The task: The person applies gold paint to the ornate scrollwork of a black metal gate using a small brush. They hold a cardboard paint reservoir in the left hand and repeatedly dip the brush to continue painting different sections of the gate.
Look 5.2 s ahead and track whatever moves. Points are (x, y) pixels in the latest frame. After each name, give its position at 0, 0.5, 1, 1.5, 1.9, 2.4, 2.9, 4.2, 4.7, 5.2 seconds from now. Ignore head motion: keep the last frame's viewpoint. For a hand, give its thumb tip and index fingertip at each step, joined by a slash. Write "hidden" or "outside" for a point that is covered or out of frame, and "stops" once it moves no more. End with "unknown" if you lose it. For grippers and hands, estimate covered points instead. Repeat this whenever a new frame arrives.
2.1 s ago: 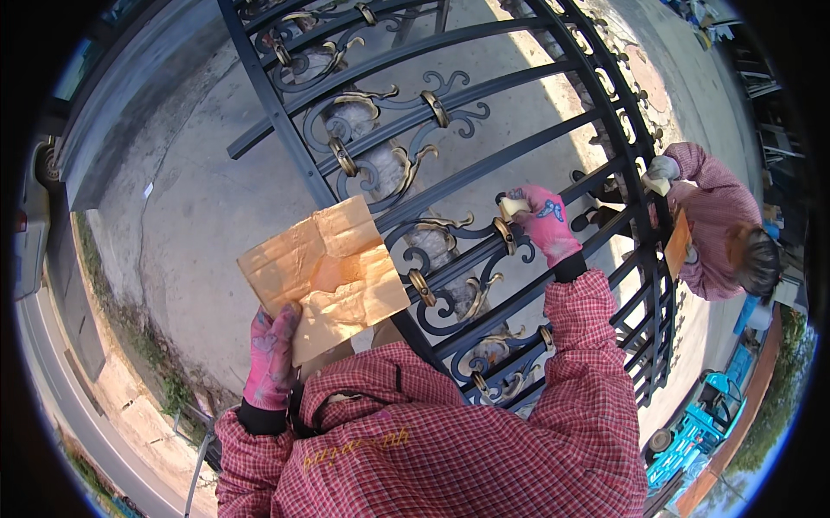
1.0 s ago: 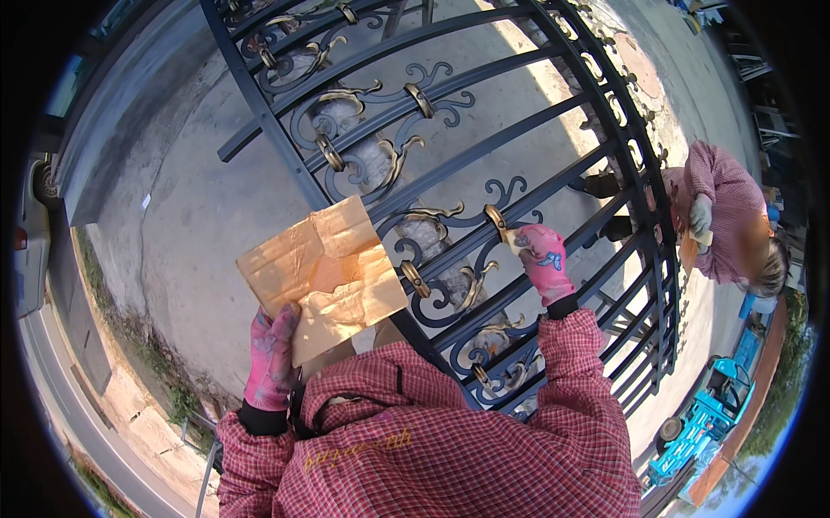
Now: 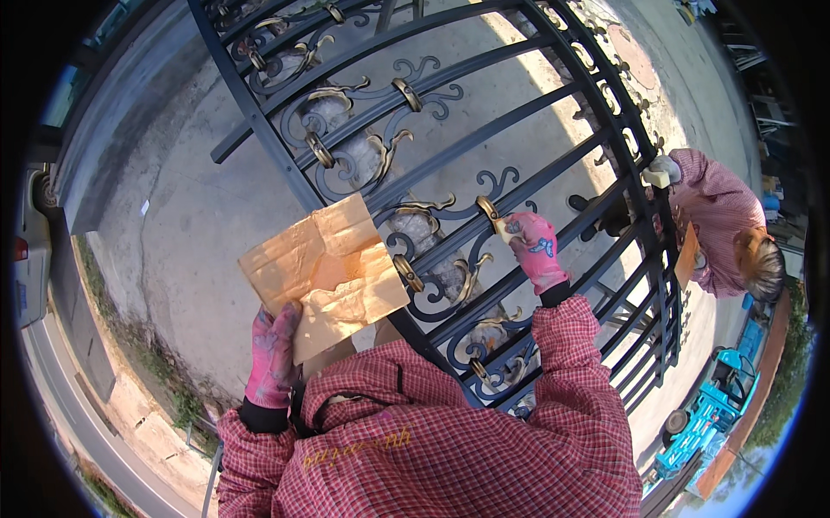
gold-painted cardboard palette: (326, 273) (349, 276) (373, 284) (363, 281) (344, 279) (339, 277) (339, 278) (334, 277) (333, 276) (347, 280)
small cream sponge applicator: (507, 229) (510, 232) (435, 291) (497, 279) (495, 256) (503, 258) (493, 269) (474, 285) (461, 272) (472, 270)
left hand: (291, 305)/(297, 289) (315, 302)/(320, 286) (335, 304)/(343, 289) (326, 304)/(332, 288) (307, 302)/(312, 290) (304, 304)/(311, 290) (303, 303)/(309, 288) (299, 304)/(305, 291) (300, 305)/(307, 291) (314, 303)/(320, 288)
right hand: (518, 235)/(514, 222) (510, 245)/(519, 221) (436, 309)/(438, 278) (496, 291)/(508, 266) (498, 265)/(504, 247) (498, 266)/(507, 251) (497, 278)/(497, 263) (476, 297)/(478, 279) (467, 280)/(468, 267) (471, 286)/(481, 263)

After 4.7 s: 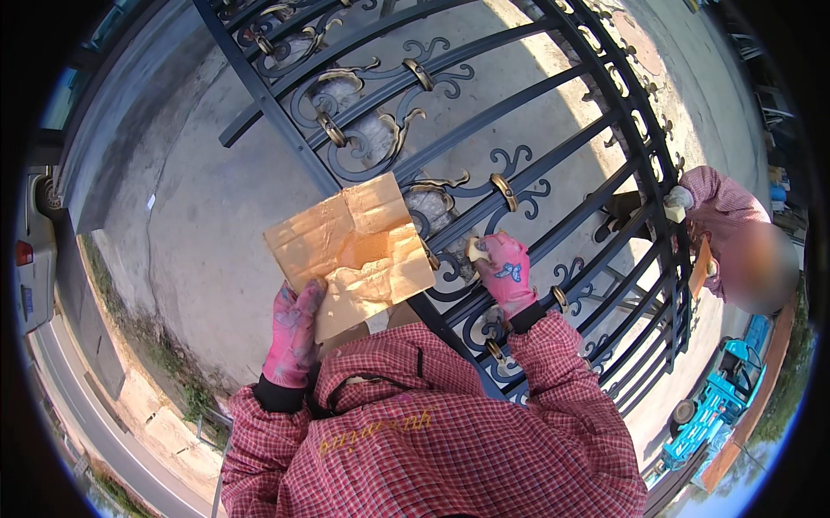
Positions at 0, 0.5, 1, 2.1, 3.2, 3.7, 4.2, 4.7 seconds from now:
gold-painted cardboard palette: (350, 253) (364, 257) (382, 262) (338, 253) (284, 211) (277, 170) (296, 158) (301, 135)
small cream sponge applicator: (477, 251) (491, 246) (437, 262) (482, 254) (441, 190) (444, 193) (454, 187) (469, 184)
left hand: (315, 283)/(322, 270) (330, 281)/(336, 266) (348, 285)/(357, 272) (303, 282)/(309, 268) (249, 236)/(258, 226) (238, 188)/(251, 181) (253, 173)/(265, 167) (257, 147)/(270, 142)
right hand: (483, 259)/(485, 246) (490, 262)/(500, 239) (442, 278)/(445, 246) (492, 260)/(486, 246) (442, 199)/(449, 183) (445, 201)/(451, 185) (465, 191)/(465, 176) (476, 187)/(470, 176)

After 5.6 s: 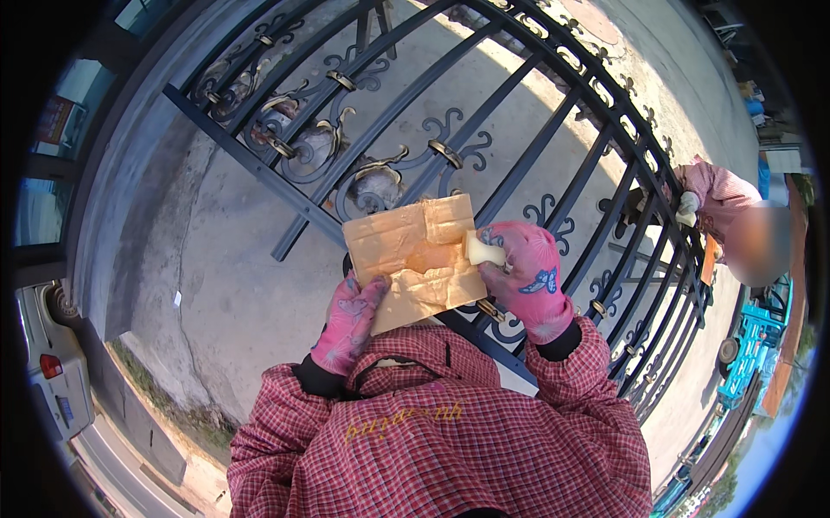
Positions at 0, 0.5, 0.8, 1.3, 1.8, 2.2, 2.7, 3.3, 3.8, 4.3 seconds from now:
gold-painted cardboard palette: (415, 260) (372, 255) (369, 257) (367, 256) (367, 256) (363, 256) (368, 254) (405, 261) (398, 260) (383, 260)
small cream sponge applicator: (484, 251) (498, 264) (485, 270) (486, 271) (482, 268) (503, 257) (489, 265) (480, 253) (503, 242) (498, 266)
left hand: (381, 278)/(389, 267) (340, 281)/(343, 268) (337, 283)/(342, 272) (336, 282)/(338, 268) (333, 279)/(333, 268) (330, 281)/(331, 269) (336, 281)/(338, 269) (371, 281)/(377, 271) (367, 281)/(372, 270) (353, 282)/(357, 268)
right hand: (480, 268)/(482, 237) (496, 275)/(505, 256) (485, 276)/(492, 260) (485, 278)/(491, 263) (482, 273)/(488, 260) (500, 266)/(507, 250) (493, 273)/(492, 259) (480, 271)/(485, 240) (506, 255)/(505, 228) (507, 270)/(499, 263)

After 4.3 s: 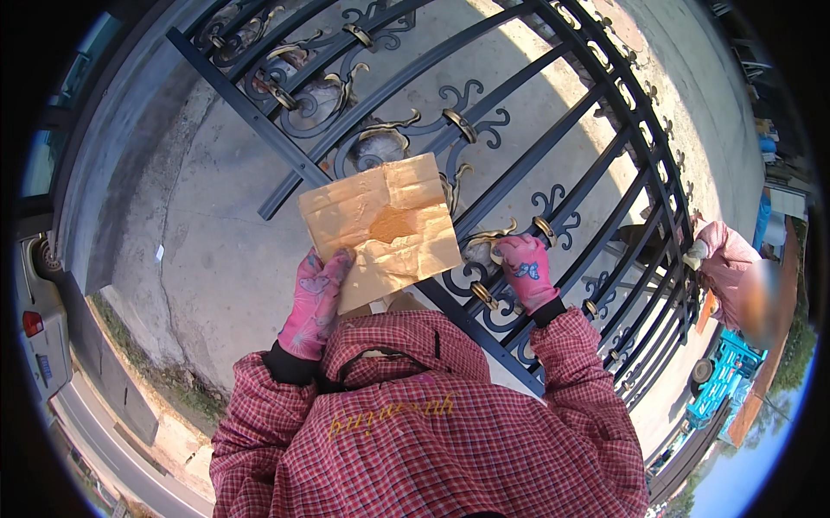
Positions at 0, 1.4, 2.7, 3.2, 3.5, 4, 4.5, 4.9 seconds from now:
gold-painted cardboard palette: (380, 231) (398, 234) (374, 225) (376, 219) (374, 220) (372, 215) (374, 217) (397, 221)
small cream sponge applicator: (498, 253) (527, 224) (526, 213) (543, 226) (541, 224) (554, 244) (567, 237) (515, 223)
left hand: (344, 251)/(350, 236) (360, 253)/(366, 241) (335, 245)/(339, 236) (340, 240)/(344, 234) (340, 242)/(344, 232) (340, 239)/(337, 222) (341, 239)/(342, 226) (357, 243)/(361, 227)
right hand: (507, 259)/(500, 250) (519, 240)/(536, 207) (535, 216)/(533, 200) (553, 227)/(546, 213) (550, 220)/(545, 211) (566, 252)/(563, 240) (568, 250)/(575, 226) (510, 241)/(527, 203)

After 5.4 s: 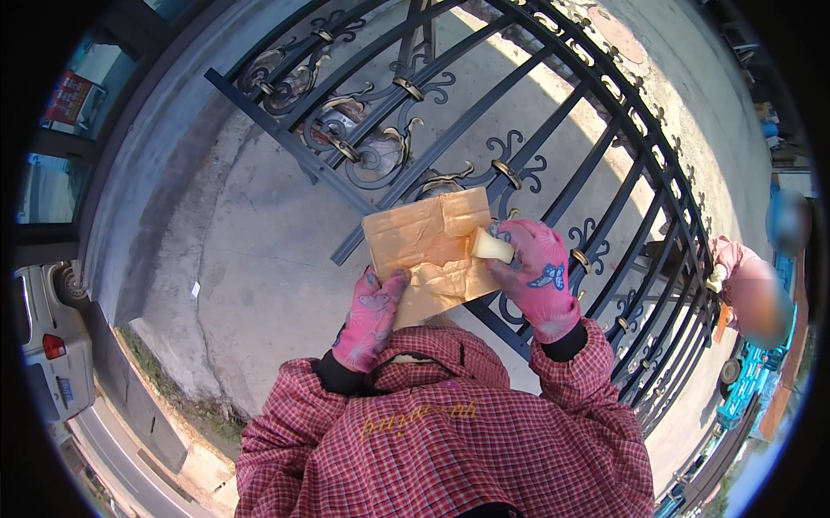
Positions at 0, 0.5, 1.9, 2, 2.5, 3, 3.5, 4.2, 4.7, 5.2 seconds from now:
gold-painted cardboard palette: (432, 255) (407, 245) (373, 262) (374, 262) (375, 263) (375, 262) (380, 260) (396, 257) (431, 259) (414, 256)
small cream sponge applicator: (492, 247) (533, 226) (516, 217) (522, 209) (519, 215) (522, 209) (507, 235) (509, 240) (485, 243) (532, 207)
left hand: (404, 272)/(409, 262) (375, 266)/(380, 255) (348, 293)/(349, 280) (348, 293)/(349, 281) (353, 294)/(352, 281) (353, 292)/(352, 282) (356, 289)/(357, 279) (373, 287)/(370, 275) (406, 283)/(408, 273) (388, 285)/(388, 272)
right hand: (492, 262)/(494, 233) (530, 243)/(538, 219) (517, 219)/(521, 202) (518, 220)/(522, 202) (515, 226)/(519, 209) (521, 218)/(523, 201) (507, 248)/(507, 233) (512, 245)/(510, 229) (491, 258)/(490, 229) (535, 226)/(534, 199)

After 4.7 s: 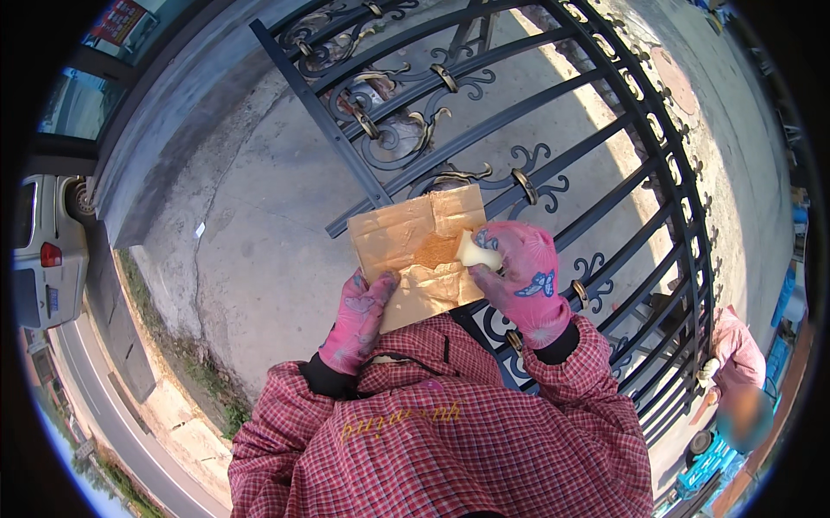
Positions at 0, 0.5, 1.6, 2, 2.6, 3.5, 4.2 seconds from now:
gold-painted cardboard palette: (421, 255) (405, 249) (388, 246) (387, 245) (386, 242) (383, 239) (375, 237)
small cream sponge applicator: (479, 253) (541, 227) (527, 233) (529, 241) (495, 240) (511, 234) (465, 218)
left hand: (389, 274)/(396, 264) (370, 271)/(375, 258) (354, 269)/(358, 259) (353, 267)/(357, 257) (350, 266)/(356, 256) (350, 263)/(356, 250) (342, 261)/(349, 248)
right hand: (482, 270)/(487, 239) (539, 247)/(545, 220) (529, 246)/(531, 230) (531, 253)/(529, 241) (499, 248)/(497, 231) (506, 250)/(513, 222) (467, 233)/(461, 205)

